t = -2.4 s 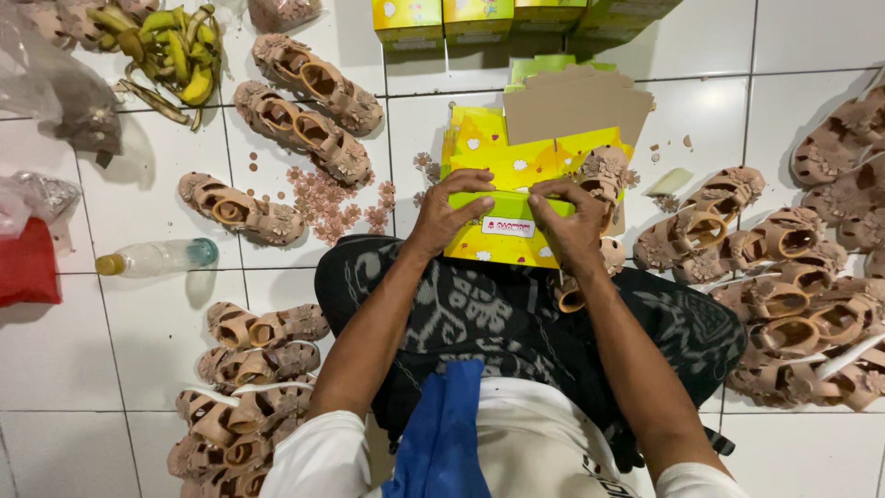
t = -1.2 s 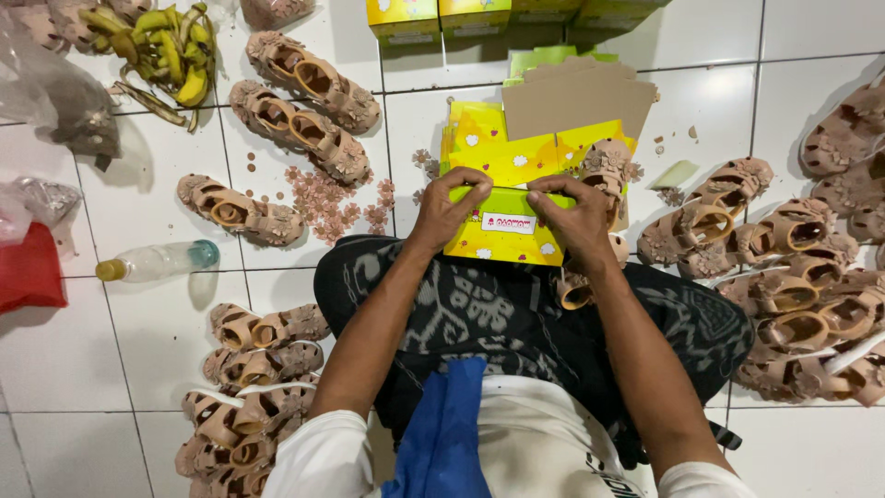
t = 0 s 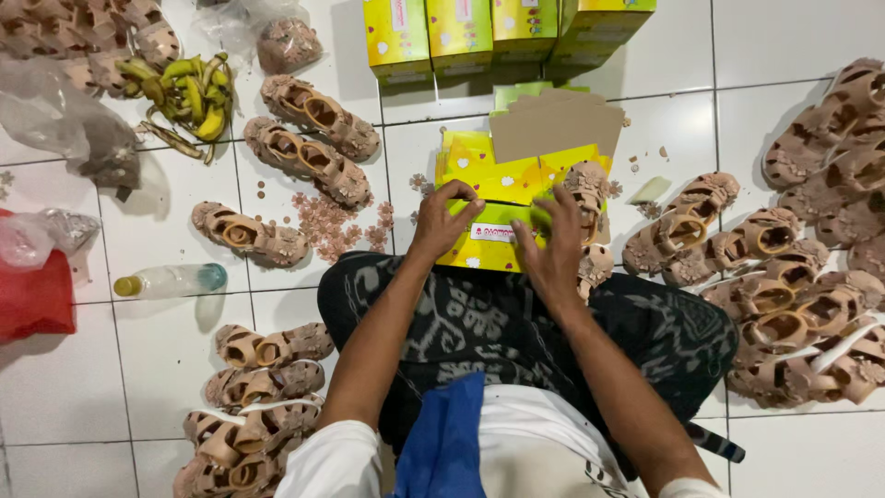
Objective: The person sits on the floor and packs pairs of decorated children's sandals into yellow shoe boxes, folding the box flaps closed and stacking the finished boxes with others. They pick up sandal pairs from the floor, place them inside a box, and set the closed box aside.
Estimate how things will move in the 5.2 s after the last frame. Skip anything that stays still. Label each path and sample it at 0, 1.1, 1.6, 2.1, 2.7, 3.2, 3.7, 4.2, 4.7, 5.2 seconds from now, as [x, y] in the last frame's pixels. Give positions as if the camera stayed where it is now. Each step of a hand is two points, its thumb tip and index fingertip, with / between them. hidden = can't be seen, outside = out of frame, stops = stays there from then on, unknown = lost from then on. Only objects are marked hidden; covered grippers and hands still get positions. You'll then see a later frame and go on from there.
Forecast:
yellow-green shoe box: [492, 235] [516, 224] [498, 286] [496, 191] outside [531, 13] stops
yellow-green folding shoe box: [536, 156] [536, 156] [536, 156] [536, 156] [536, 156] [536, 156] [539, 176] [556, 180] [548, 187] [540, 177]
pink flowered child's sandal: [586, 196] [586, 196] [586, 196] [586, 196] [586, 196] [586, 196] [592, 193] [668, 151] [667, 143] [667, 143]
pink flowered child's sandal: [593, 270] [593, 270] [593, 270] [593, 270] [593, 270] [593, 270] [593, 270] [593, 270] [596, 275] [660, 111]
left hand: [481, 202]/[473, 196] [486, 181]/[493, 174] [482, 286]/[496, 221] [460, 173]/[431, 151] outside [465, 52]/[445, 30] [504, 258]/[493, 201] [496, 221]/[480, 154] [476, 196]/[461, 174] [441, 191]/[440, 192]
right hand: [523, 230]/[537, 224] [544, 202]/[516, 203] [544, 256]/[552, 205] [533, 209]/[541, 186] [635, 288]/[635, 270] [613, 292]/[621, 273] [559, 229]/[577, 217] [634, 176]/[654, 161] [589, 285]/[604, 253] [643, 128]/[646, 106]

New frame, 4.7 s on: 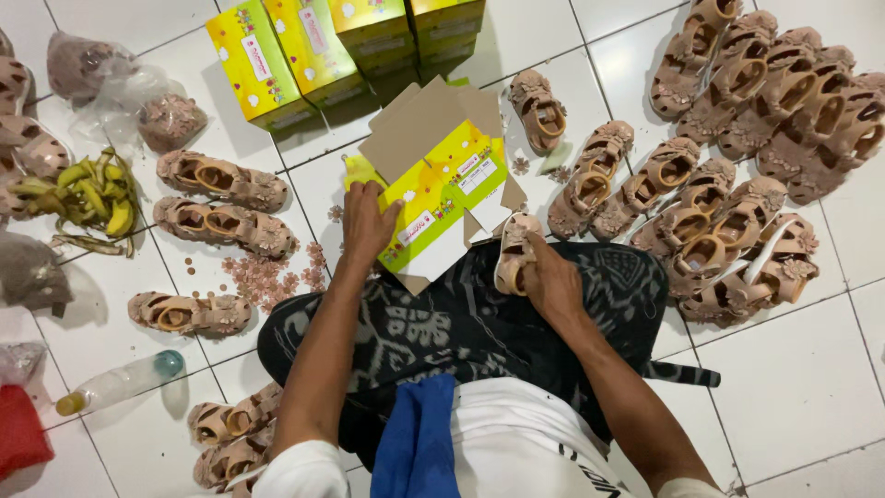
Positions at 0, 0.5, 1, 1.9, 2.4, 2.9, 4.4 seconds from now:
yellow-green folding shoe box: [436, 187] [404, 186] [419, 198] [426, 288] [407, 234] [408, 232] [429, 212]
pink flowered child's sandal: [516, 253] [529, 82] [507, 93] stops
left hand: [403, 207]/[382, 190] [360, 214]/[362, 214] [381, 209]/[384, 208] [391, 230]/[378, 181] [409, 217]/[387, 183] [438, 205]/[393, 154] [437, 207]/[383, 172]
right hand: [531, 260]/[534, 226] [532, 98]/[528, 77] [506, 209]/[494, 209] [476, 191]/[476, 180] [451, 191]/[414, 165] [469, 203]/[420, 173] [466, 201]/[493, 169]

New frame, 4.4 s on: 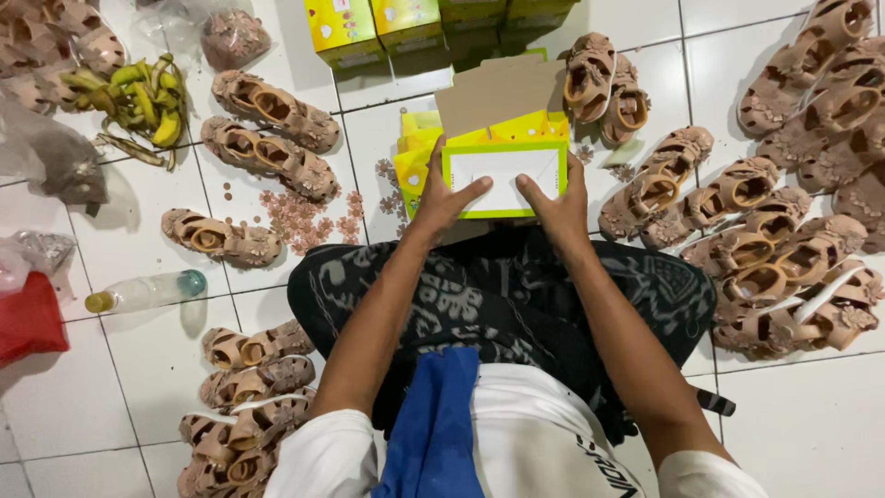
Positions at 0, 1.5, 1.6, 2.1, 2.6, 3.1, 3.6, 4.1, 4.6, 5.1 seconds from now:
yellow-green folding shoe box: [505, 183] [508, 196] [489, 177] [467, 145] [444, 161] [439, 184] [431, 182] [429, 180] [430, 177] [436, 173]
pink flowered child's sandal: [772, 97] [772, 97] [772, 97] [772, 97] [772, 97] [772, 97] [737, 96] [708, 67] [730, 63] [730, 63]
pink flowered child's sandal: [798, 141] [798, 141] [798, 141] [798, 141] [798, 141] [798, 141] [798, 141] [798, 141] [803, 147] [749, 111]
left hand: [489, 182]/[439, 135] [430, 207]/[442, 175] [429, 213]/[440, 175] [430, 214]/[400, 178] [437, 216]/[433, 206] [422, 236]/[418, 224] stops
right hand: [522, 181]/[555, 154] [547, 195]/[476, 186] [477, 249]/[450, 224] [471, 202]/[463, 192] [555, 182]/[560, 161] [786, 106]/[808, 89] [736, 94]/[750, 101] [705, 88]/[706, 101] [810, 130]/[827, 127] [754, 95]/[747, 115]

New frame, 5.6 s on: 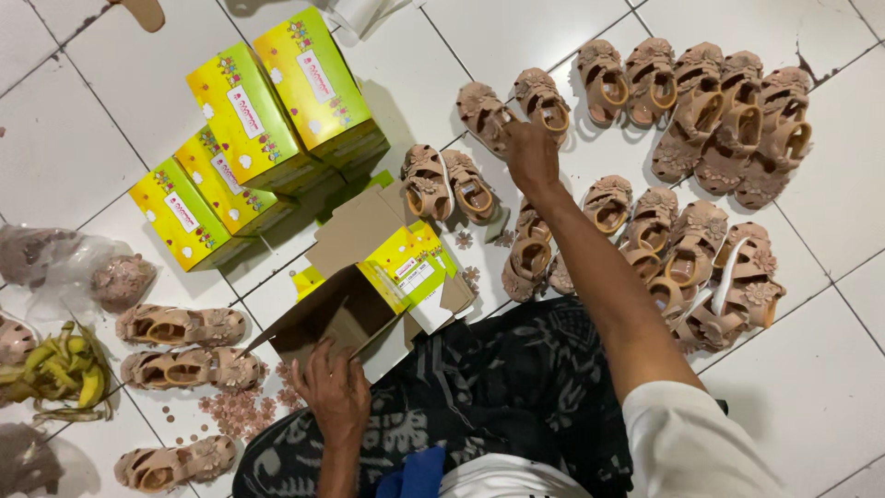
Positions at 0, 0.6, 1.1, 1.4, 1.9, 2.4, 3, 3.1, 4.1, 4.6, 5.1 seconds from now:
yellow-green folding shoe box: [329, 321] [337, 303] [316, 300] stops
pink flowered child's sandal: [542, 105] [536, 103] [539, 105] [528, 118] [437, 212] [390, 327] [381, 353] [380, 354] [326, 272] [355, 255] [345, 260]
pink flowered child's sandal: [488, 119] [492, 123] [492, 123] [487, 123] [383, 272] [329, 408] [324, 420] [324, 420] [369, 366] [355, 365] [400, 390]
left hand: [356, 363]/[351, 350] [369, 349]/[350, 332] [405, 370]/[392, 349] [397, 378]/[387, 359] [376, 307]/[387, 263] [305, 368]/[346, 328] [294, 387]/[335, 337] [293, 389]/[333, 337] [398, 336]/[351, 298] [385, 341]/[358, 301] [439, 387]/[401, 317]
right hand: [510, 137]/[510, 140] [527, 115]/[537, 118] [524, 115]/[542, 124] [499, 133]/[521, 129] [453, 256]/[461, 248] [435, 312]/[424, 296] [435, 342]/[423, 315] [435, 343]/[423, 316] [367, 251]/[347, 240] [385, 247]/[383, 235] [439, 363]/[428, 334]

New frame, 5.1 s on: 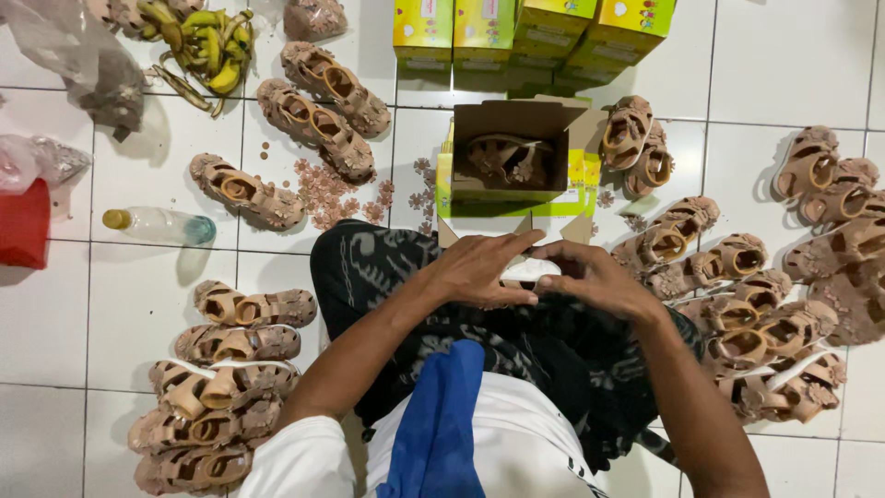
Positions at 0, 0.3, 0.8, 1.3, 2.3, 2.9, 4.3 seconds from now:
yellow-green folding shoe box: [510, 155] [510, 155] [512, 163] [507, 162] [525, 212] [521, 223] [524, 224]
pink flowered child's sandal: [527, 274] [572, 217] [502, 171] [485, 179] [534, 197] stops
left hand: [534, 301]/[541, 227] [498, 218]/[484, 175] [476, 230]/[482, 191] [482, 234]/[486, 198] [488, 186]/[497, 177] [494, 200]/[491, 192] [492, 198]/[488, 199]
right hand: [540, 284]/[534, 259] [597, 248]/[602, 222] [522, 197]/[523, 161] [506, 207]/[515, 175] [603, 228]/[610, 218] [538, 206]/[557, 193] [557, 236]/[559, 203]

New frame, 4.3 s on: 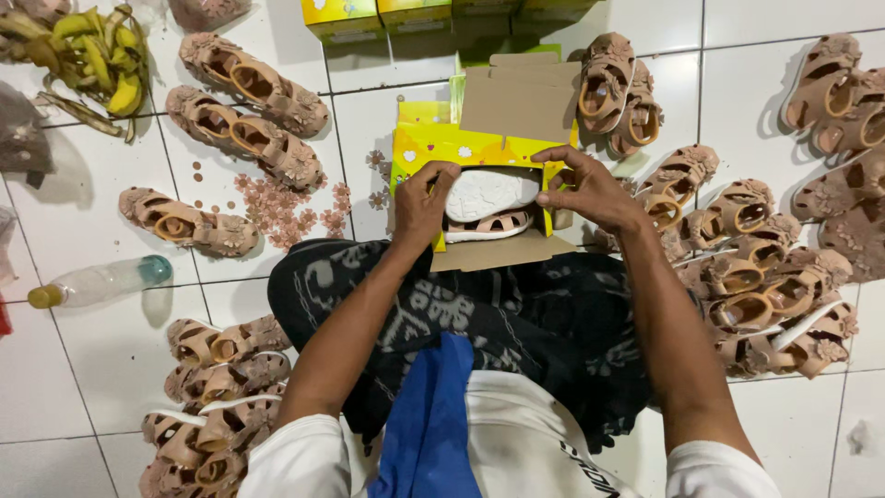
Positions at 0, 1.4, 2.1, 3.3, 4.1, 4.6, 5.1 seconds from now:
left hand: [458, 173]/[455, 172] [451, 214]/[474, 179] [459, 206]/[484, 178] [452, 167]/[468, 162] [480, 183]/[479, 173] [478, 170]/[476, 157] [474, 164]/[467, 152]
right hand: [536, 205]/[535, 164] [534, 188]/[536, 168] [523, 180]/[530, 181] [519, 186]/[527, 166] [528, 180]/[528, 175] [525, 171]/[529, 164] [521, 165]/[523, 168]

